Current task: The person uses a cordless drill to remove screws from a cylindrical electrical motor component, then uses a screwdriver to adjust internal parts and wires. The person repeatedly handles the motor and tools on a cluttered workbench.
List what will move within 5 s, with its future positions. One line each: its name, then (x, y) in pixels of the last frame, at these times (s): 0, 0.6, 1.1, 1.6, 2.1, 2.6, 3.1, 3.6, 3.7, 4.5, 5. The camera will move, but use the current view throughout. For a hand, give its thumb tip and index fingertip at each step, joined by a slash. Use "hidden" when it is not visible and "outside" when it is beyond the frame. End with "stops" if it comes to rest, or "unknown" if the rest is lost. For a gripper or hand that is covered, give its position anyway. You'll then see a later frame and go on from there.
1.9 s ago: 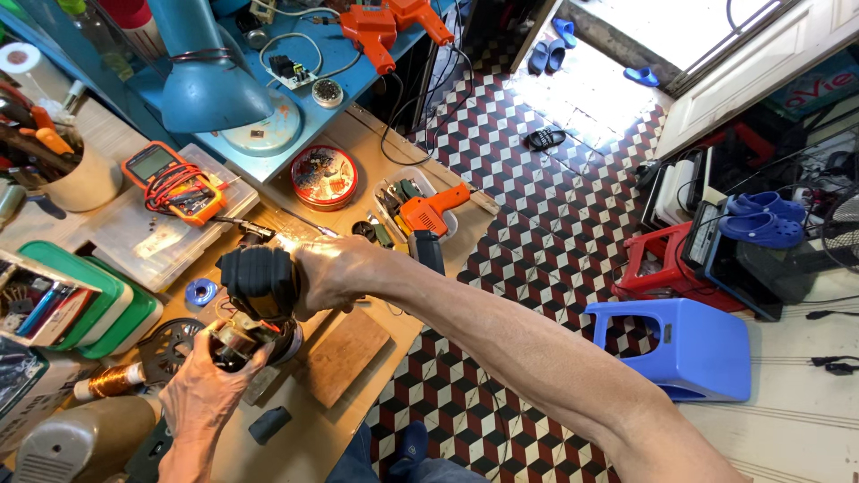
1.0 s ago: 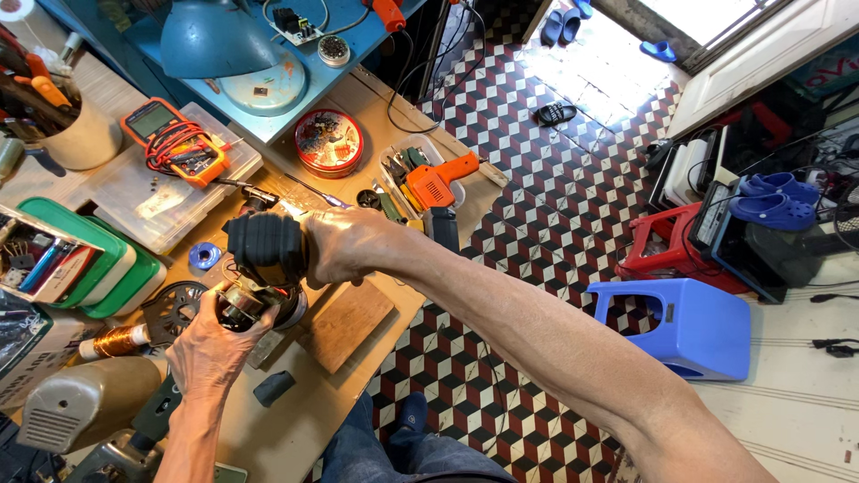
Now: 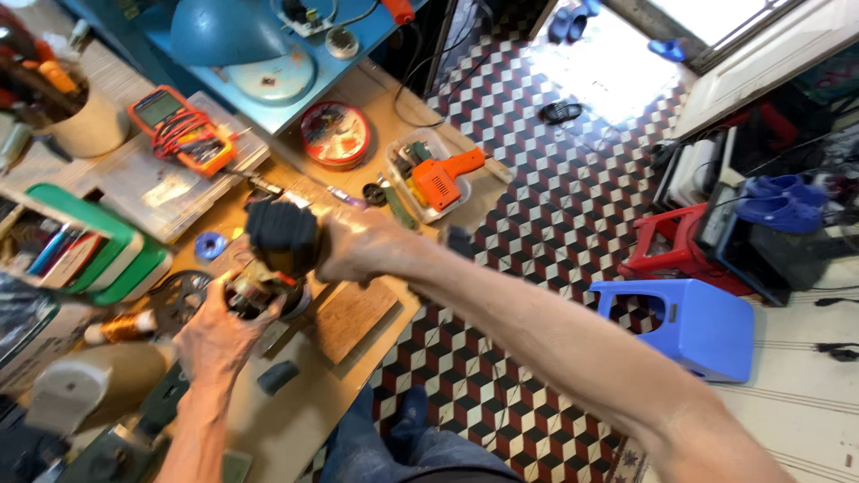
yellow and black cordless drill: (285, 239) (319, 226) (330, 217) (300, 240) (288, 244) (284, 253) (270, 252) (269, 246) (271, 246) (272, 256) (271, 261)
cylindrical fan motor with wires: (255, 291) (277, 276) (278, 277) (270, 292) (269, 299) (258, 302) stops
left hand: (284, 300)/(236, 272) (298, 289)/(253, 269) (298, 293)/(251, 268) (291, 302)/(249, 270) (296, 310)/(248, 284) (302, 344)/(284, 327) (305, 310)/(313, 302) (303, 300)/(308, 291) (303, 298)/(308, 292) (296, 301)/(307, 294) (294, 305)/(303, 296)
right hand: (335, 271)/(341, 251) (335, 266)/(342, 255) (324, 270)/(331, 259) (342, 268)/(340, 243) (332, 280)/(342, 261) (331, 281)/(343, 270) (337, 270)/(327, 257) (331, 271)/(331, 261) (331, 271)/(335, 261) (321, 289)/(317, 255) (313, 289)/(316, 258)

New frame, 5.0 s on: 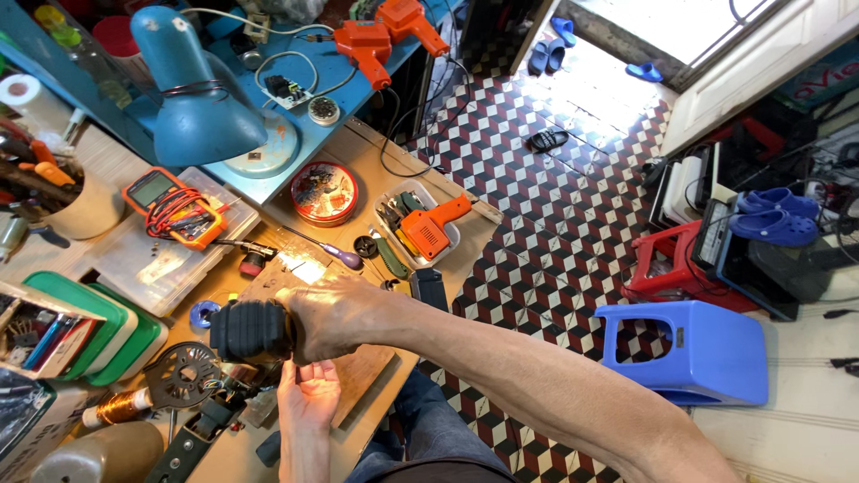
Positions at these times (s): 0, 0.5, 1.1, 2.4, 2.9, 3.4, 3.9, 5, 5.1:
yellow and black cordless drill: (254, 333) (255, 330) (263, 319) (469, 318) (485, 313) (491, 301) (461, 288) (307, 379) (307, 378)
long thin motor screw: hidden hidden hidden (334, 350) (355, 289) (322, 277) (292, 267) stops
left hand: (286, 358)/(295, 347) (282, 359)/(293, 348) (282, 354)/(298, 336) (343, 350)/(356, 343) (353, 289)/(366, 294) (305, 284)/(313, 284) (355, 338)/(370, 339) (268, 401)/(256, 396) (267, 401)/(256, 396)
right hand: (299, 357)/(300, 322) (292, 355)/(299, 322) (300, 352)/(305, 317) (443, 343)/(444, 339) (456, 340)/(459, 324) (464, 326)/(466, 305) (443, 325)/(444, 311) (305, 436)/(310, 401) (302, 435)/(309, 399)

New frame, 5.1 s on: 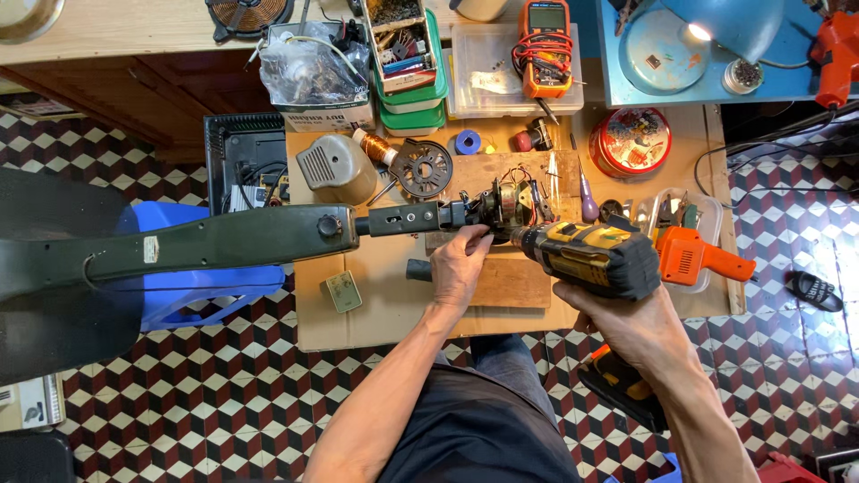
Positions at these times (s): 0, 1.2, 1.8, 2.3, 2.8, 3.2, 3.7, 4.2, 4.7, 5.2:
yellow and black cordless drill: (597, 258) (560, 219) (565, 213) (556, 205) (561, 208) (552, 223) (545, 216) (535, 215) (541, 215) (520, 228)
cylindrical fan motor with wires: (513, 204) (513, 204) (513, 204) (506, 204) (498, 204) (487, 221) (482, 222) (478, 225) (496, 216) hidden
left hand: (490, 238)/(483, 228) (490, 223)/(484, 216) (485, 220)/(478, 215) (508, 230)/(501, 221) (474, 220)/(471, 171) (496, 199)/(497, 170) (508, 198)/(511, 174) (508, 197)/(513, 176) (502, 196)/(496, 180) (488, 267)/(481, 251)
right hand: (558, 289)/(568, 271) (564, 266)/(571, 219) (577, 261)/(585, 225) (570, 257)/(570, 218) (541, 252)/(553, 241) (530, 264)/(535, 243) (524, 259)/(533, 238) (512, 258)/(526, 237) (530, 250)/(544, 244) (535, 279)/(547, 251)

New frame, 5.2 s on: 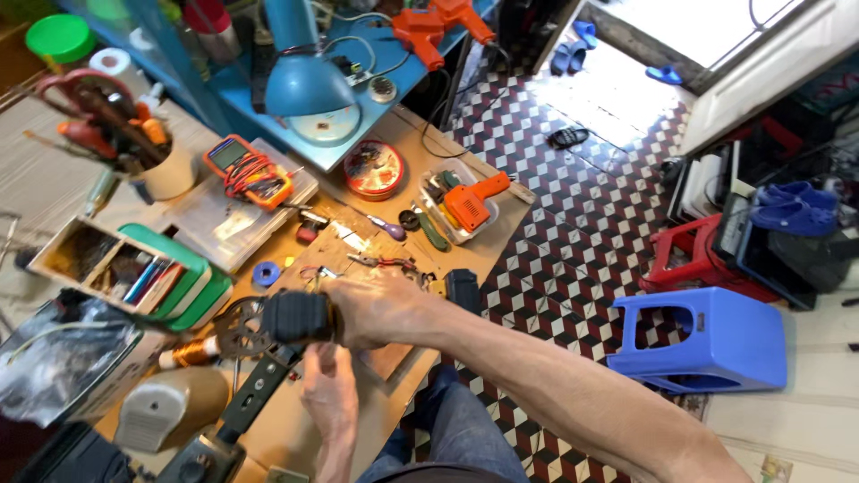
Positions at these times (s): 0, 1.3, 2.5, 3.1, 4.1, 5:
yellow and black cordless drill: (301, 318) (283, 323) (321, 329) (527, 244) (514, 207) (353, 173)
cylindrical fan motor with wires: hidden hidden hidden (284, 311) (284, 311) (278, 327)
long thin motor screw: hidden hidden hidden (271, 352) (338, 265) hidden
left hand: (340, 348)/(325, 341) (327, 342)/(318, 348) (314, 336)/(308, 340) (283, 341)/(273, 348) (332, 267)/(342, 265) (257, 303)/(221, 352)
right hand: (347, 341)/(340, 311) (334, 353)/(335, 333) (374, 358)/(361, 319) (513, 278)/(511, 271) (492, 242)/(493, 232) (372, 204)/(361, 200)

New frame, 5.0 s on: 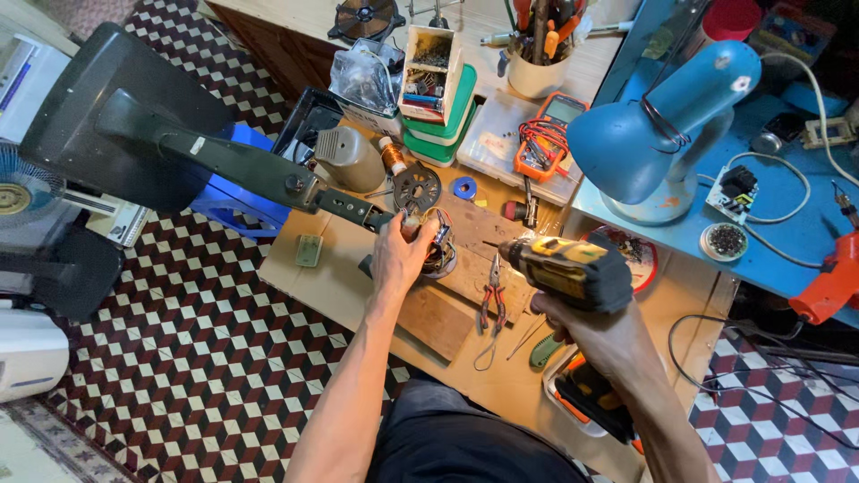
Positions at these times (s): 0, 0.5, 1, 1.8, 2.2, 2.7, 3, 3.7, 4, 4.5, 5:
yellow and black cordless drill: (570, 271) (524, 224) (520, 223) (511, 220) (509, 219) (512, 220) (511, 219) (454, 174) (452, 168) stops
right hand: (536, 299)/(545, 286) (496, 258)/(505, 255) (492, 259)/(504, 258) (488, 255)/(505, 261) (487, 255)/(502, 255) (489, 255)/(505, 257) (488, 255)/(505, 256) (466, 225)/(470, 210) (466, 222)/(470, 206) (467, 220)/(472, 205) (471, 221)/(477, 207)

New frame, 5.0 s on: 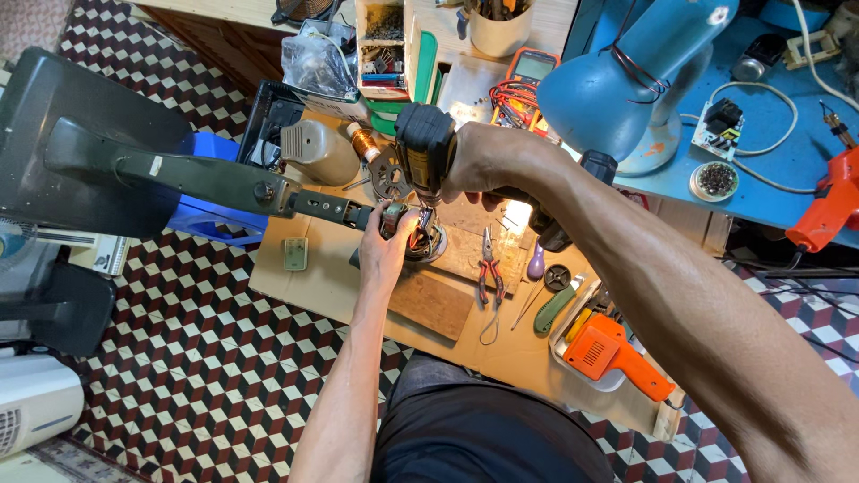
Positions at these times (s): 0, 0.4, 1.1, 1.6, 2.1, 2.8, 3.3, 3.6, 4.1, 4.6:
yellow and black cordless drill: (425, 145) (426, 144) (427, 148) (431, 150) (469, 155) (676, 395) (583, 464) (614, 482) (731, 352) (676, 260)
left hand: (415, 214)/(390, 202) (414, 214)/(390, 202) (416, 214)/(389, 199) (414, 212)/(388, 199) (414, 210)/(388, 197) (413, 208)/(378, 180) (429, 217)/(432, 207) (429, 211)/(430, 206) (417, 203)/(414, 207) (407, 225)/(407, 212)
right hand: (453, 204)/(457, 187) (453, 206)/(458, 185) (451, 210)/(461, 191) (449, 213)/(460, 194) (462, 211)/(470, 194) (630, 390)/(620, 377) (544, 448)/(557, 431) (583, 452)/(590, 438) (716, 338)/(699, 329) (681, 239)/(658, 236)

